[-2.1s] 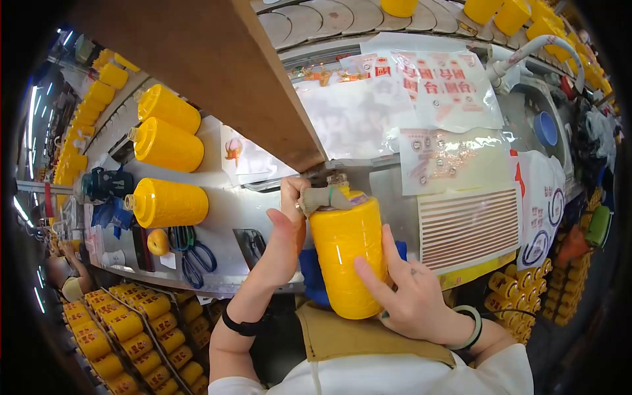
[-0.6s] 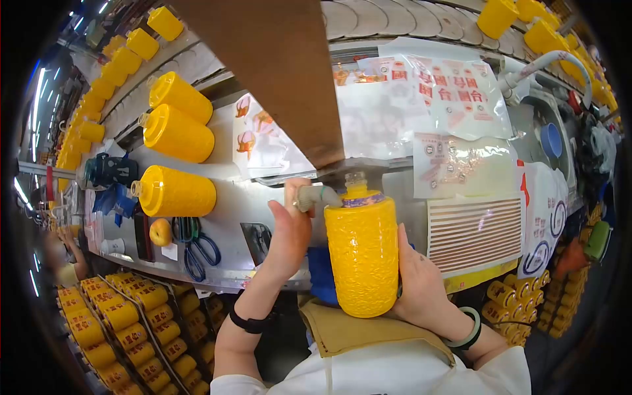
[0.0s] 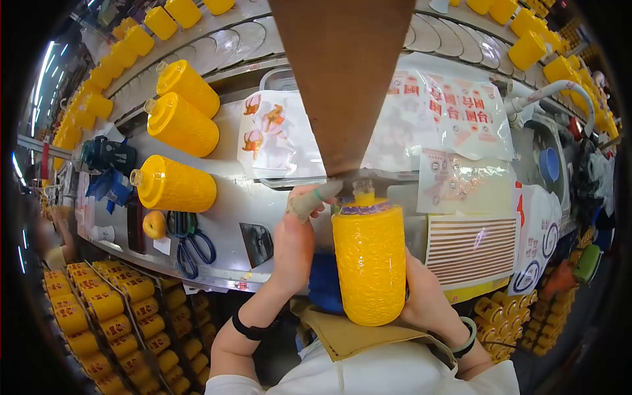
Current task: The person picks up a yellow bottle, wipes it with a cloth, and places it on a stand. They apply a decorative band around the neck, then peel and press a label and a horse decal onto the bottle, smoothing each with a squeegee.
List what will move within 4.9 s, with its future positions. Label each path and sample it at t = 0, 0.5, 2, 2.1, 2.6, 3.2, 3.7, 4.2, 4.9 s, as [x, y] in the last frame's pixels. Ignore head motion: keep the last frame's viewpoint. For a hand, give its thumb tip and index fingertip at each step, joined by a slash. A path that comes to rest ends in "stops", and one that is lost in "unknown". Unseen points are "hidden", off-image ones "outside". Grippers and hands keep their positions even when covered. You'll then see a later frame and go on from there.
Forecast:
small dark green squeegee: hidden hidden [417, 252] [415, 251] [415, 247] [427, 239] [399, 322] [401, 319] [403, 316]
left hand: [293, 215]/[327, 196] [348, 236]/[341, 210] [340, 237]/[337, 212] [343, 238]/[342, 213] [341, 237]/[342, 214] [303, 230]/[328, 203] [298, 210]/[339, 199] [307, 213]/[341, 202] [314, 224]/[344, 202]
right hand: [374, 297]/[387, 242] [374, 292]/[383, 251] [374, 271]/[378, 211] [372, 270]/[377, 210] [373, 271]/[372, 215] [384, 276]/[403, 197] [385, 309]/[397, 257] [391, 297]/[395, 254] [388, 305]/[395, 259]

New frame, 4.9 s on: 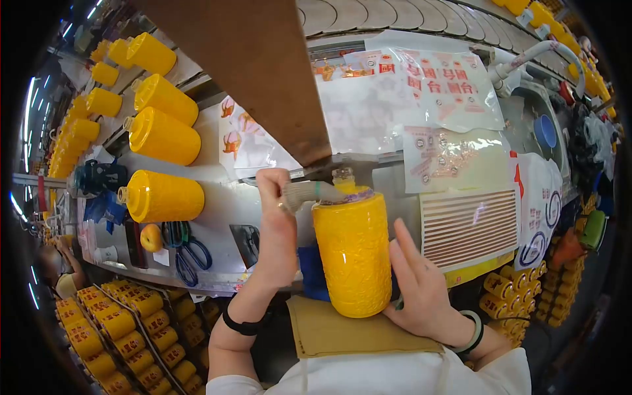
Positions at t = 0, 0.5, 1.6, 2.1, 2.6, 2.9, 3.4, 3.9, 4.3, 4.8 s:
yellow embossed bottle: [353, 252] [355, 252] [364, 260] [355, 252] [355, 250] [356, 258] [354, 260] [355, 251] [355, 252] [354, 257]
thin gold decal strip: hidden hidden hidden [458, 198] [458, 212] [417, 284] [398, 305] [401, 308] [386, 321] [384, 305]
small dark green squeegee: [399, 304] hidden hidden [473, 187] [490, 227] [458, 289] [442, 312] [445, 315] [431, 326] [421, 316]
left hand: [282, 218]/[321, 191] [278, 207]/[310, 187] [363, 254]/[337, 201] [368, 302]/[316, 256] [366, 295]/[325, 250] [370, 297]/[314, 259] [376, 295]/[325, 264] [365, 296]/[318, 260] [358, 294]/[320, 264] [358, 316]/[319, 267]
right hand: [384, 294]/[382, 245] [383, 286]/[389, 233] [431, 259]/[437, 232] [455, 195]/[456, 188] [464, 223]/[465, 218] [428, 287]/[429, 282] [407, 310]/[409, 306] [410, 311]/[412, 308] [394, 323]/[396, 321] [387, 315]/[387, 312]

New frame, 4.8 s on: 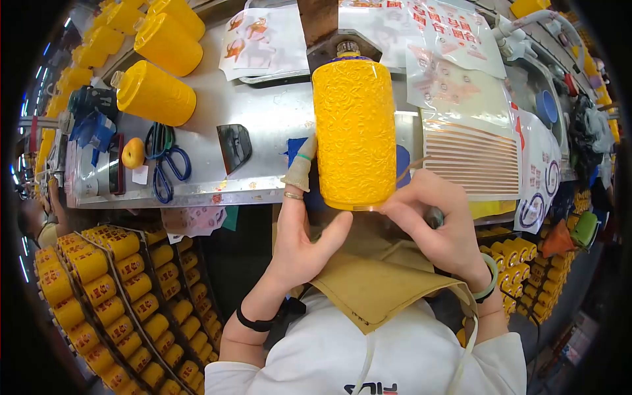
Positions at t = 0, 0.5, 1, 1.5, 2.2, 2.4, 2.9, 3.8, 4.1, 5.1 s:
small dark green squeegee: [433, 217] [432, 213] [431, 214] [435, 211] [440, 206] stops
right hand: [390, 214]/[391, 211] [389, 209]/[394, 207] [390, 209]/[394, 207] [395, 206]/[398, 204] [404, 202]/[405, 200] [406, 204]/[410, 203] [409, 202]/[413, 202] [404, 204]/[407, 205] stops

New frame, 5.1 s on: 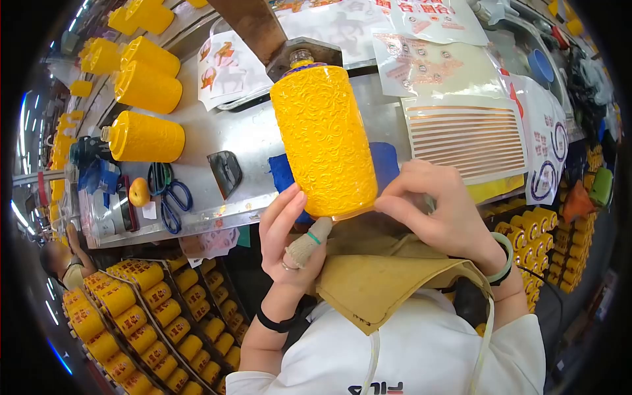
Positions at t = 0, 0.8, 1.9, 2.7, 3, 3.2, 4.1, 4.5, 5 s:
thin gold decal strip: [357, 213] [361, 211] [349, 216] [341, 217] [342, 217] [352, 214] [341, 218] stops
small dark green squeegee: [427, 202] [426, 201] [417, 204] [401, 200] [402, 199] [404, 197] [431, 221] [463, 190] [494, 136]
left hand: [324, 215]/[322, 211] [333, 216]/[337, 215] [320, 218]/[316, 208] [325, 214]/[303, 195] [325, 213]/[308, 196] [326, 218]/[333, 215] [341, 211]/[357, 207] [349, 208]/[346, 215] [366, 209]/[375, 191]
right hand: [384, 207]/[390, 206] [385, 204]/[390, 200] [374, 208]/[384, 205] [355, 214]/[377, 188] [362, 208]/[373, 191] [370, 192]/[373, 187] [435, 150]/[404, 161] [483, 137]/[453, 142] [471, 124]/[464, 116]

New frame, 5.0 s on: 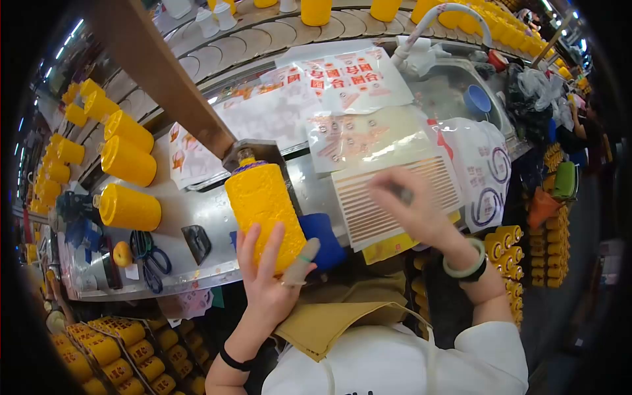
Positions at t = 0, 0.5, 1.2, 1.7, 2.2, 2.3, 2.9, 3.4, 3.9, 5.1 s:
thin gold decal strip: [288, 273] [289, 273] [294, 271] [292, 271] [290, 272] [291, 272] [292, 272] [291, 272] [285, 271] [272, 273]
red character label decal: [363, 74] [363, 74] [363, 74] [363, 74] [361, 74] [375, 80] [386, 102] [413, 78] [423, 91] [269, 215]
small dark green squeegee: [401, 194] [427, 107] [433, 107] hidden hidden hidden hidden hidden hidden [288, 168]
left hand: [305, 266]/[307, 252] [295, 259]/[266, 225] [292, 258]/[268, 232] [287, 258]/[269, 231] [285, 259]/[271, 232] [285, 258]/[272, 231] [288, 260]/[271, 231] [290, 258]/[272, 229] [295, 252]/[229, 215] [263, 223]/[235, 188]
right hand: [378, 189]/[374, 183] [413, 92]/[408, 88] [422, 92]/[422, 93] [385, 99]/[375, 94] [382, 87]/[373, 77] [386, 94]/[376, 85] [393, 83]/[410, 79] [420, 68]/[423, 70] [421, 82]/[425, 81] [252, 178]/[265, 168]

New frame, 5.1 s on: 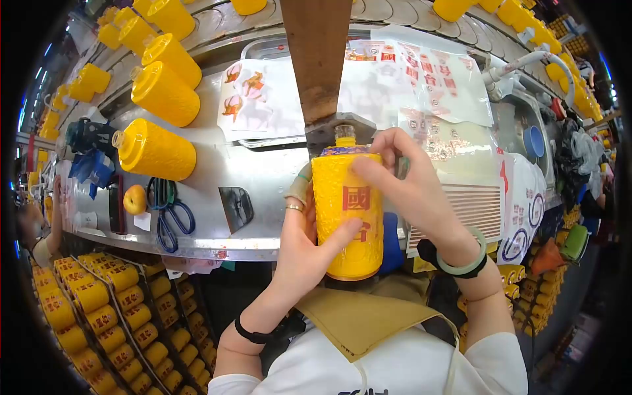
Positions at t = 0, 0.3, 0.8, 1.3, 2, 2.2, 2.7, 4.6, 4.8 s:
small dark green squeegee: [402, 168] [399, 165] [407, 194] [404, 195] [406, 197] [407, 198] [404, 198] [402, 169] hidden
left hand: [358, 222]/[321, 167] [357, 225]/[322, 168] [341, 196]/[314, 152] [341, 196]/[313, 150] [336, 194]/[311, 149] [338, 195]/[313, 149] [343, 200]/[314, 151] [351, 202]/[314, 151] unknown
right hand: [358, 166]/[370, 156] [351, 168]/[369, 156] [367, 188]/[376, 156] [362, 195]/[375, 155] [363, 198]/[376, 154] [363, 199]/[376, 154] [363, 197]/[375, 154] [353, 173]/[366, 157] [371, 166]/[375, 144]

